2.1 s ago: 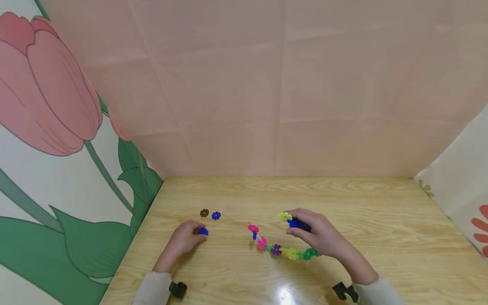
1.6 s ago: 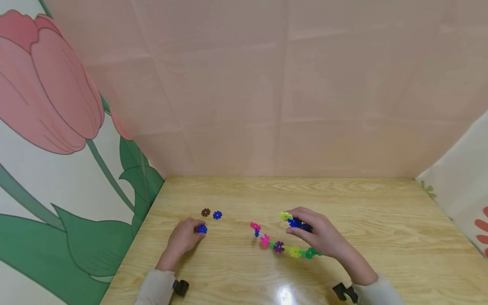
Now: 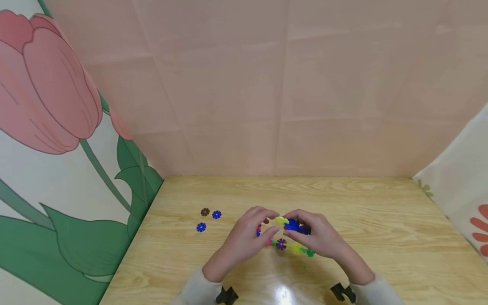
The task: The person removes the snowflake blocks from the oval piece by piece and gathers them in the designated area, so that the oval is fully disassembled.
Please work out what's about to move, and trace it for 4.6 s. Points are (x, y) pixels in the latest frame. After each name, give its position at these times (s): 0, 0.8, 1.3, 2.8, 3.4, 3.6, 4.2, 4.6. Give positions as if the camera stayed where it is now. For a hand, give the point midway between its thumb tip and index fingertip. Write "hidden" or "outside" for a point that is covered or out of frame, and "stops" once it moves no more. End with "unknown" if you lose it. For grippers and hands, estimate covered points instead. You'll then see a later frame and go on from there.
yellow snowflake block: (281, 220) (281, 222) (281, 219) (259, 214) (229, 223) (222, 227) stops
left hand: (289, 223) (293, 225) (291, 223) (271, 213) (240, 223) (233, 228) (228, 227) (238, 222)

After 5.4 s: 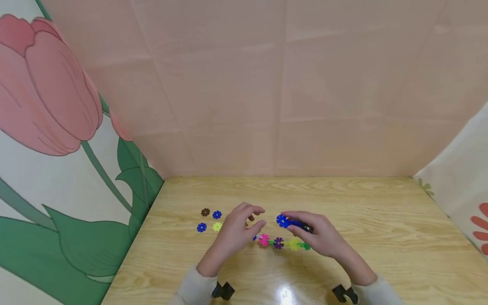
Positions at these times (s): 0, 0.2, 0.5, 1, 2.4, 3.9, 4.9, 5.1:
dark blue snowflake block: (282, 220) (282, 220) (281, 223) (279, 222) (229, 212) (194, 214) stops
dark blue snowflake block: (294, 223) (293, 222) (293, 223) (292, 224) (288, 215) (285, 217) stops
left hand: (275, 217) (284, 221) (291, 225) (294, 225) (242, 213) (205, 215) (233, 207) (245, 208)

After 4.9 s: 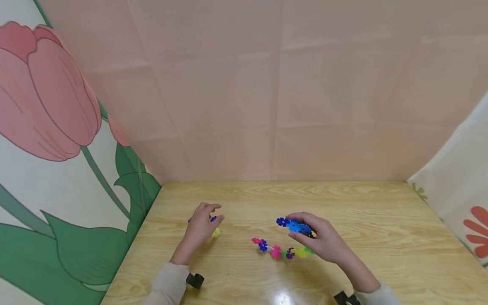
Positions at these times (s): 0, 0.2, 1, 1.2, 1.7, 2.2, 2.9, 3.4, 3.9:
dark blue snowflake block: (282, 222) (281, 221) (279, 222) (279, 222) (278, 222) (278, 222) (269, 219) (244, 225) (216, 224)
left hand: (231, 211) (243, 212) (278, 221) (284, 222) (292, 225) (292, 224) (282, 220) (257, 225) (227, 226)

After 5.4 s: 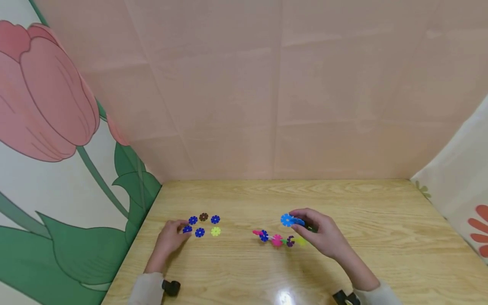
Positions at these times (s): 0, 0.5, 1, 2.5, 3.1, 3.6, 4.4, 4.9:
light blue snowflake block: (287, 219) (286, 221) (285, 222) (281, 229) (279, 227) (252, 221) (198, 215) (181, 217)
light blue snowflake block: (298, 222) (298, 222) (297, 221) (292, 226) (292, 225) (294, 222) (288, 219) (286, 216)
left hand: (197, 228) (211, 220) (243, 218) (295, 227) (294, 227) (266, 220) (211, 214) (194, 216)
right hand: (300, 221) (301, 222) (303, 224) (297, 231) (299, 231) (301, 227) (297, 226) (298, 222)

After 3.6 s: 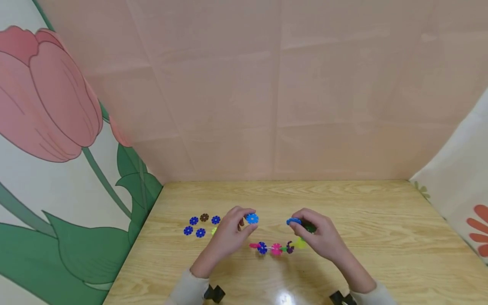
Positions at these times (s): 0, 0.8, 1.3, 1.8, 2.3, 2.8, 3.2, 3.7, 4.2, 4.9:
light blue snowflake block: (252, 219) (199, 214) (182, 216) stops
light blue snowflake block: (294, 221) (287, 218) (286, 216) (284, 218) (280, 222) (279, 221) (275, 225) stops
brown snowflake block: hidden hidden (294, 222) (293, 223) (291, 226) (289, 226) (287, 227) stops
left hand: (266, 219) (211, 214) (195, 216) (192, 218) (202, 212) (238, 212) (264, 220) (281, 225) (289, 229) (285, 229)

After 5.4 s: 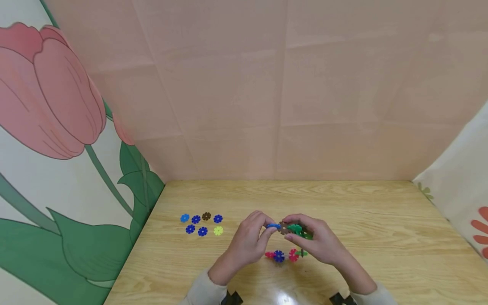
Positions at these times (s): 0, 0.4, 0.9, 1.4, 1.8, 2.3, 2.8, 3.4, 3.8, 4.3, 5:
light blue snowflake block: (273, 225) (269, 224) (236, 223) (201, 225) (186, 230) (181, 233) stops
left hand: (285, 228) (282, 225) (247, 223) (210, 226) (196, 231) (191, 233) (195, 229) (255, 222) (285, 227) (295, 231) (294, 229)
right hand: (294, 230) (297, 227) (298, 225) (300, 224) (302, 224) (304, 226) (302, 228) (300, 230) (299, 232) (297, 232) (297, 228)

